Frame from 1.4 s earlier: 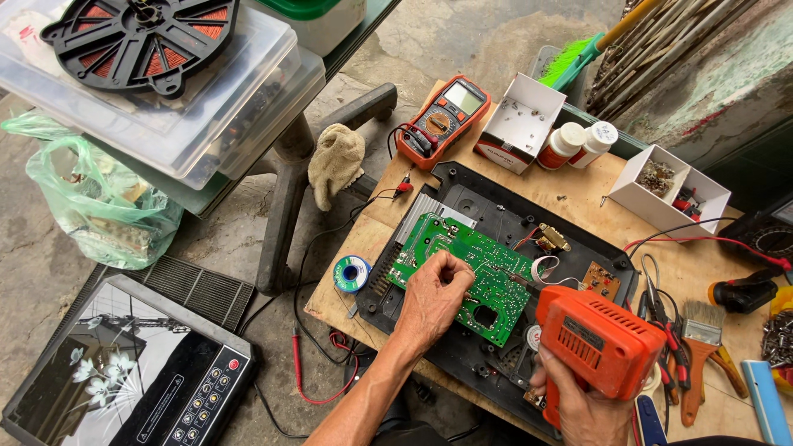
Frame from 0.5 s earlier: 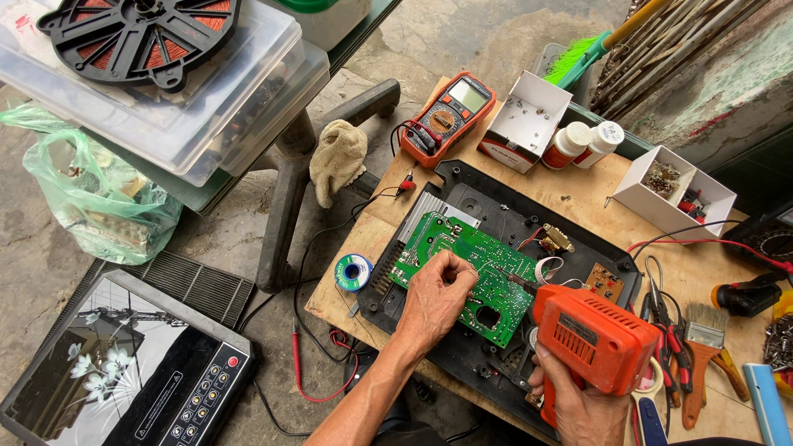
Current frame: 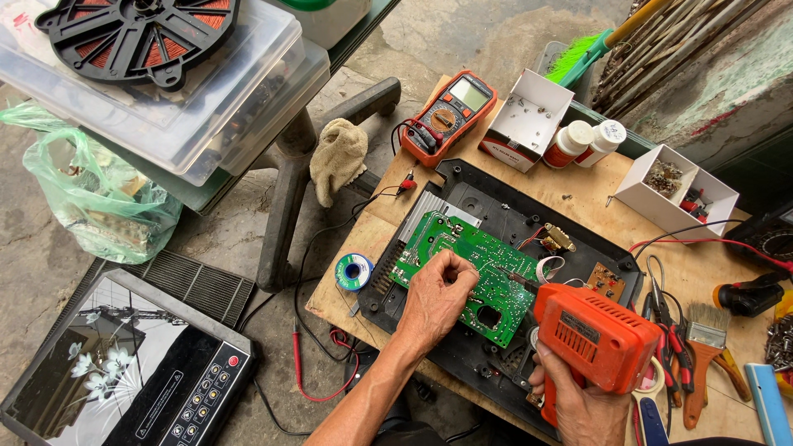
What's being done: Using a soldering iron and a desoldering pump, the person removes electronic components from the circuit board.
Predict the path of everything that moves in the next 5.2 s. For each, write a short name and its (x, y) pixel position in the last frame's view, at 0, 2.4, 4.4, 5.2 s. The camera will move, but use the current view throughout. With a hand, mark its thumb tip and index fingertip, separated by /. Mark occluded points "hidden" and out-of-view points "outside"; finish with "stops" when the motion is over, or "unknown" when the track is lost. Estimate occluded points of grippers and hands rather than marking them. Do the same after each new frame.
orange soldering gun: (595, 339) outside outside outside
right hand: (543, 348)/(548, 339) outside outside (663, 287)/(656, 287)

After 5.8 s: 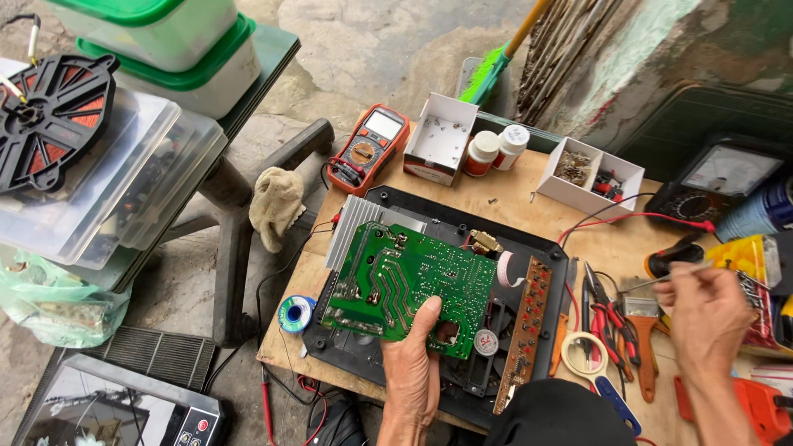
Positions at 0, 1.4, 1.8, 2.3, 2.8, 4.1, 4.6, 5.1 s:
green circuit board: (409, 287) (415, 313) (413, 321) stops
metal tweezers: (665, 278) (523, 297) (506, 290) (505, 301) stops
left hand: (437, 306)/(402, 278) (426, 319)/(412, 297) (422, 322)/(414, 300) (427, 323)/(419, 305) stops
right hand: (670, 272)/(671, 276) (475, 289)/(464, 286) (454, 295)/(457, 290) (454, 299)/(459, 297) stops

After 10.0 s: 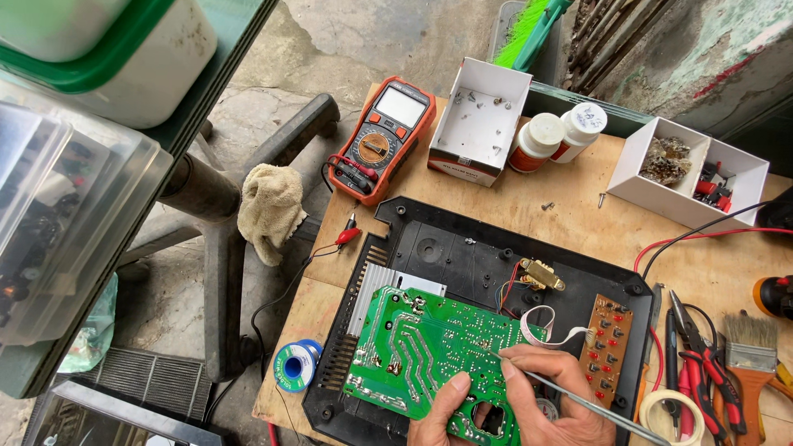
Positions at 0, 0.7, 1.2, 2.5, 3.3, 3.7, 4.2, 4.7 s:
left hand: (509, 376)/(465, 380) (465, 384)/(449, 359) (467, 382)/(448, 354) stops

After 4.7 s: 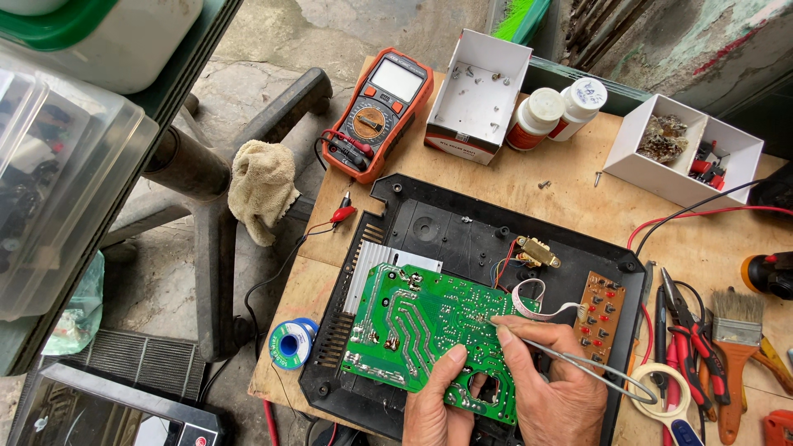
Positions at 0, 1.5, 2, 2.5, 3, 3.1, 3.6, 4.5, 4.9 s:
metal tweezers: (574, 361) (577, 357) (578, 354) (582, 354) (582, 349) (582, 350) (584, 351) (596, 348) (633, 332)
left hand: (462, 357)/(440, 327) (460, 354)/(445, 325) (460, 355)/(441, 325) (462, 355)/(442, 324) (464, 358)/(442, 325) (465, 358)/(444, 325) (462, 357)/(445, 327) (464, 357)/(445, 324) (476, 386)/(457, 358)
right hand: (506, 335)/(504, 330) (506, 336)/(506, 336) (506, 335)/(505, 336) (509, 336)/(509, 336) (510, 335)/(511, 335) (510, 335)/(510, 334) (511, 335)/(514, 337) (513, 336)/(518, 339) (555, 328)/(551, 328)

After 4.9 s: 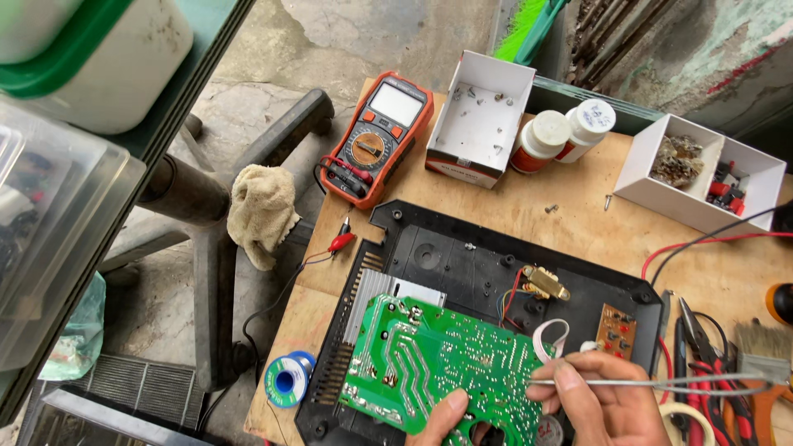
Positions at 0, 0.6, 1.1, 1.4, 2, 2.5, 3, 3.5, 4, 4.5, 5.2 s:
green circuit board: (440, 377) (444, 374) (445, 378) (436, 395) (440, 402) (444, 380) (486, 396) outside (487, 444) outside outside
metal tweezers: (650, 384) (636, 401) (746, 401) outside (732, 326) (616, 292) stops
left hand: (483, 426)/(462, 394) (491, 434)/(474, 401) (469, 397)/(453, 362) (456, 426)/(439, 388) outside/(445, 433) (480, 444)/(488, 420) (490, 430)/(503, 401) outside/(393, 395) outside/(405, 418) outside/(398, 438) outside
right hand: (565, 373)/(561, 371) (556, 377)/(544, 350) (668, 420)/(645, 391) outside/(791, 418) (708, 329)/(731, 261) outside/(447, 403) outside outside outside outside outside

